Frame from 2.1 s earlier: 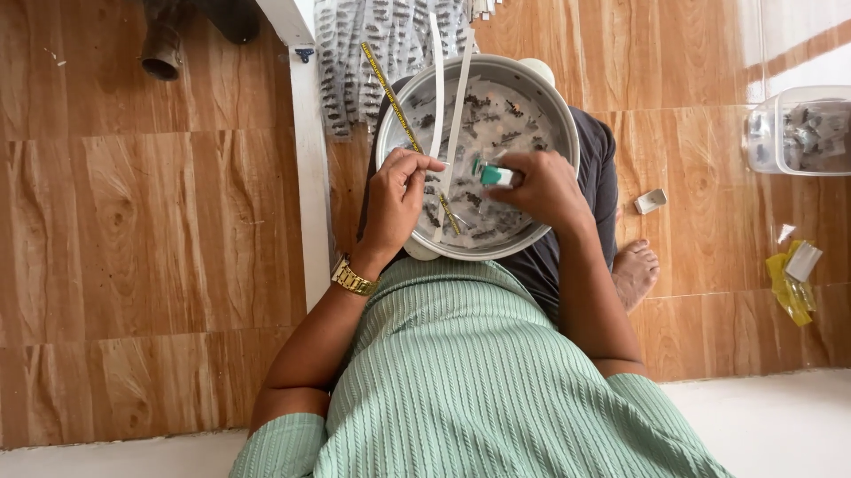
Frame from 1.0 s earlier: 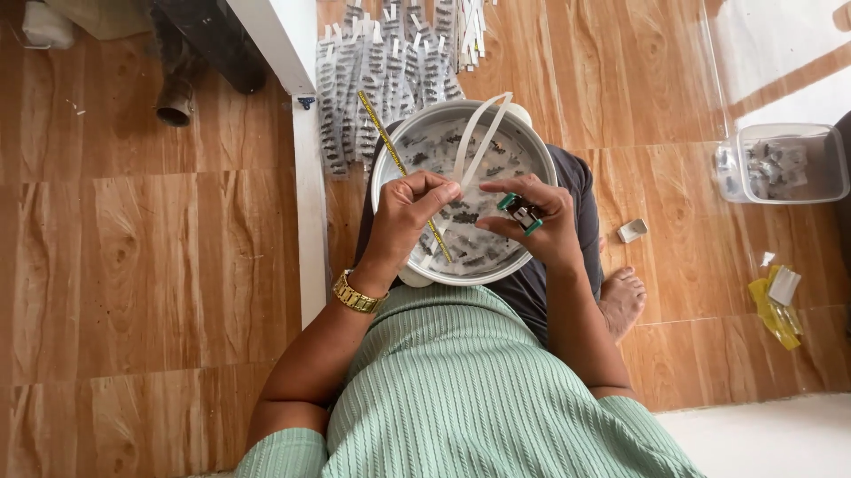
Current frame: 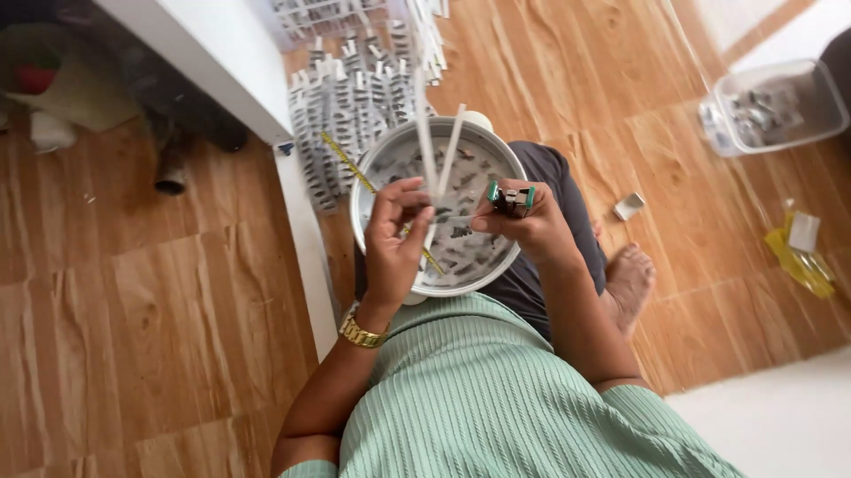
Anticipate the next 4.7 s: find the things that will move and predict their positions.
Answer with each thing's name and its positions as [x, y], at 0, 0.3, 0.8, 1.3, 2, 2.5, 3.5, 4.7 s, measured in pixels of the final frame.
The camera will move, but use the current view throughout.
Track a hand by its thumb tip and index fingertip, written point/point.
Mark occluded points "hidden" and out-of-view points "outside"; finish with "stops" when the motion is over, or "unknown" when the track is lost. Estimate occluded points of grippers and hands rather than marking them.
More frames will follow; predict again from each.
small green stapler: [511, 198] [497, 186] [512, 181] [516, 179] [518, 179] [519, 180] [501, 187] [482, 204]
long white strip: [423, 126] [438, 113] [460, 100] [459, 123] [467, 119] [464, 126] [458, 145] [451, 144]
left hand: [430, 208]/[418, 180] [436, 226]/[430, 191] [452, 209]/[452, 200] [462, 213]/[454, 211] [459, 214]/[452, 214] [461, 218]/[454, 219] [461, 222]/[449, 219] [454, 219]/[444, 221]
right hand: [468, 226]/[480, 216] [452, 211]/[472, 204] [456, 207]/[475, 205] [463, 205]/[478, 201] [463, 205]/[479, 200] [463, 206]/[479, 201] [471, 208]/[484, 209] [487, 217]/[474, 206]

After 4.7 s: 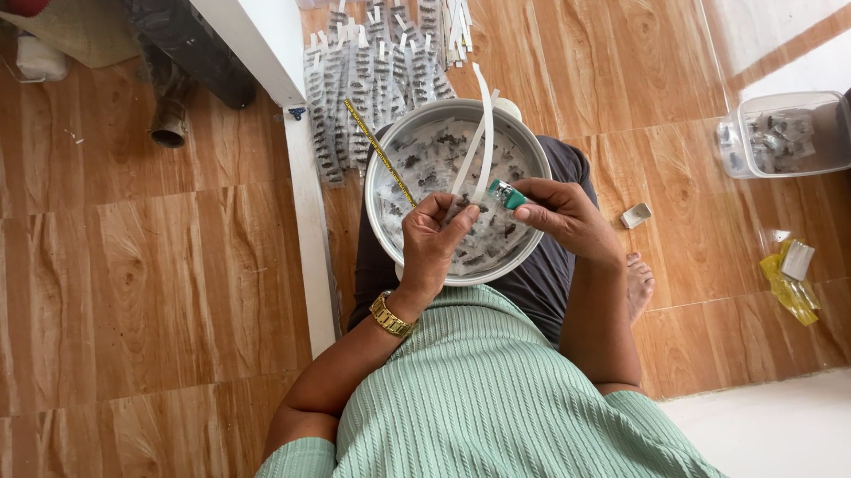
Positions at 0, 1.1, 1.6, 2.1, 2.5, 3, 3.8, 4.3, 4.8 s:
small green stapler: [509, 197] [603, 130] [601, 194] [634, 137] [529, 168] [502, 183] [491, 197] [493, 198] [485, 206]
long white strip: [488, 130] [477, 132] [483, 126] [479, 119] [465, 79] [473, 90] [499, 78] [498, 80] [475, 89]
small clear packet of dark bits: [464, 206] [457, 203] [466, 189] [464, 180] [464, 181] [468, 189] [464, 200] [462, 201] hidden
left hand: [480, 208]/[469, 209] [471, 204]/[462, 206] [481, 186]/[473, 191] [480, 182]/[470, 188] [467, 181]/[455, 188] [476, 197]/[462, 200] [478, 207]/[465, 205] [481, 220]/[462, 192] [475, 218]/[457, 178]
right hand: [514, 211]/[500, 197] [602, 137]/[591, 125] [599, 195]/[619, 190] [634, 144]/[640, 145] [538, 189]/[531, 174] [501, 203]/[496, 182] [489, 213]/[482, 192] [490, 211]/[484, 189] [485, 221]/[482, 201]

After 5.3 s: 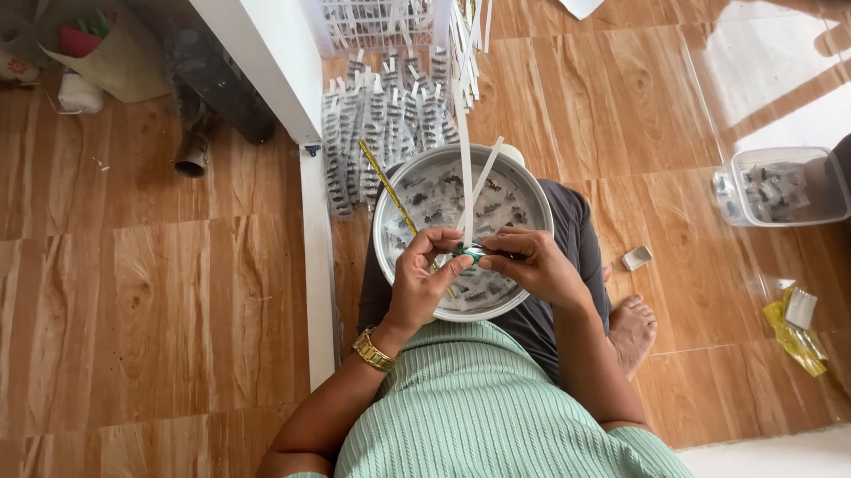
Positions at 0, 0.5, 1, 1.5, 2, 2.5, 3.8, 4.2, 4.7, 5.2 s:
small green stapler: [477, 252] [468, 270] [470, 253] [478, 247] [491, 236] [520, 220] [512, 235] [525, 227] [544, 212] [545, 208]
long white strip: [465, 153] [459, 175] [453, 175] [423, 182] [424, 181] [487, 193] [483, 171] [468, 182] [538, 131] [533, 119]
small clear packet of dark bits: hidden hidden hidden hidden hidden [482, 251] [463, 245] [463, 244] [475, 227] [476, 226]
left hand: [471, 259]/[459, 233] [448, 255]/[449, 249] [466, 273]/[443, 235] [420, 241]/[408, 221] [422, 243]/[433, 242] [472, 248]/[475, 250] [470, 255]/[465, 205] [471, 255]/[448, 201] [488, 242]/[479, 222] [497, 237]/[493, 228]
right hand: [480, 261]/[478, 248] [473, 278]/[467, 254] [473, 264]/[473, 241] [476, 267]/[494, 252] [478, 252]/[495, 260] [489, 236]/[485, 232] [475, 250]/[495, 249] [470, 246]/[490, 251] [485, 222]/[504, 222] [489, 220]/[503, 221]

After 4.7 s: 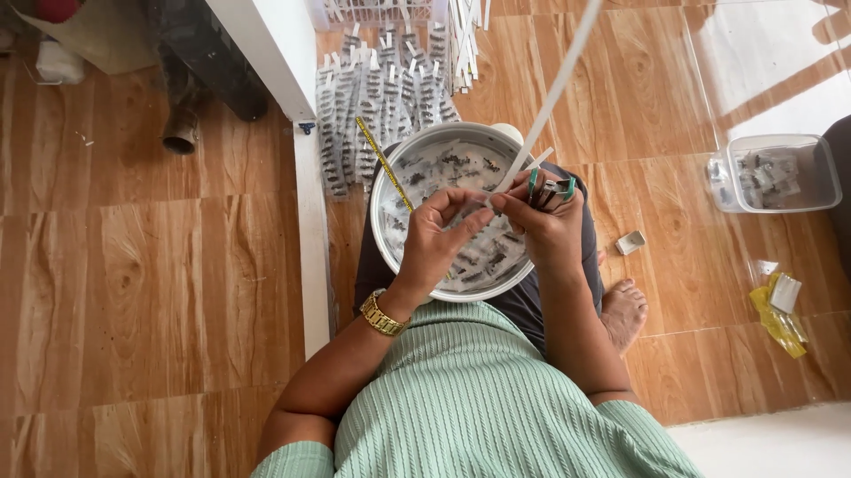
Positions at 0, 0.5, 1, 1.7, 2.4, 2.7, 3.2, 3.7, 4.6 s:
small green stapler: [551, 189] [552, 184] [554, 183] [549, 185] [599, 223] [606, 208] [630, 159] [521, 187] [508, 202]
long white strip: [549, 104] [544, 91] [540, 96] [538, 103] [513, 107] [513, 109] [513, 117] [499, 104] [521, 93]
small clear packet of dark bits: [480, 203] [481, 202] [487, 207] [485, 210] [489, 184] [496, 179] [495, 188] [486, 193] [483, 199]
left hand: [494, 218]/[484, 198] [503, 213]/[499, 204] [498, 212]/[496, 207] [495, 208]/[490, 208] [499, 179]/[492, 181] [503, 172]/[496, 175] [498, 188]/[495, 190] [486, 191]/[480, 195] [490, 206]/[482, 204]
right hand: [490, 199]/[510, 199] [495, 196]/[509, 198] [496, 202]/[513, 202] [497, 204]/[512, 207] [594, 226]/[614, 224] [596, 229]/[614, 224] [640, 176]/[624, 164] [523, 203]/[521, 177] [503, 216]/[501, 192]

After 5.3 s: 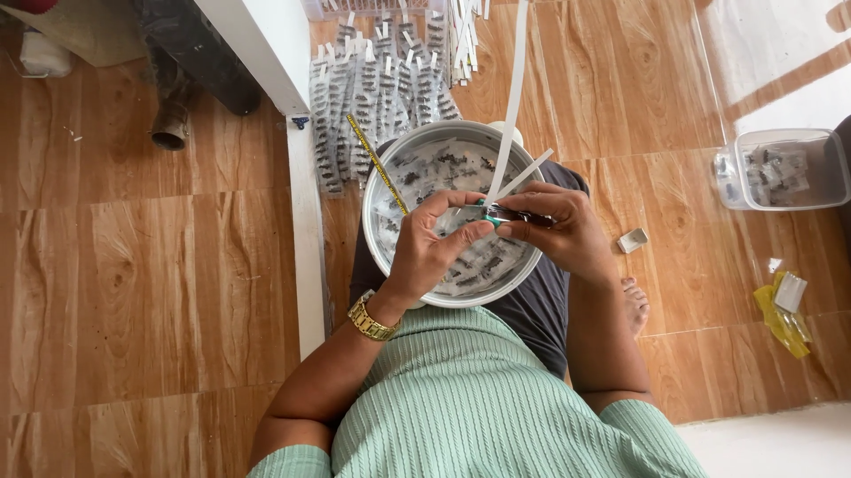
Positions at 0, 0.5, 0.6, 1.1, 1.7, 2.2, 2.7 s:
small green stapler: [503, 215] [479, 182] [480, 182] [498, 247] [480, 235] [503, 201] [551, 192]
long white strip: [515, 100] [483, 101] [475, 109] [412, 133] [414, 157] [476, 167] [479, 102]
small clear packet of dark bits: [472, 212] [458, 177] [455, 181] [412, 200] hidden hidden hidden
small clear packet of dark bits: hidden hidden hidden hidden hidden [464, 231] [490, 222]
left hand: [495, 228]/[488, 201] [483, 196]/[469, 157] [472, 203]/[461, 161] [400, 191]/[389, 159] [420, 224]/[432, 212] [471, 241]/[469, 232] [464, 226]/[475, 219]
right hand: [492, 231]/[495, 208] [485, 194]/[484, 181] [483, 198]/[477, 179] [510, 251]/[500, 243] [500, 237]/[495, 235] [466, 232]/[489, 236] [519, 197]/[492, 203]

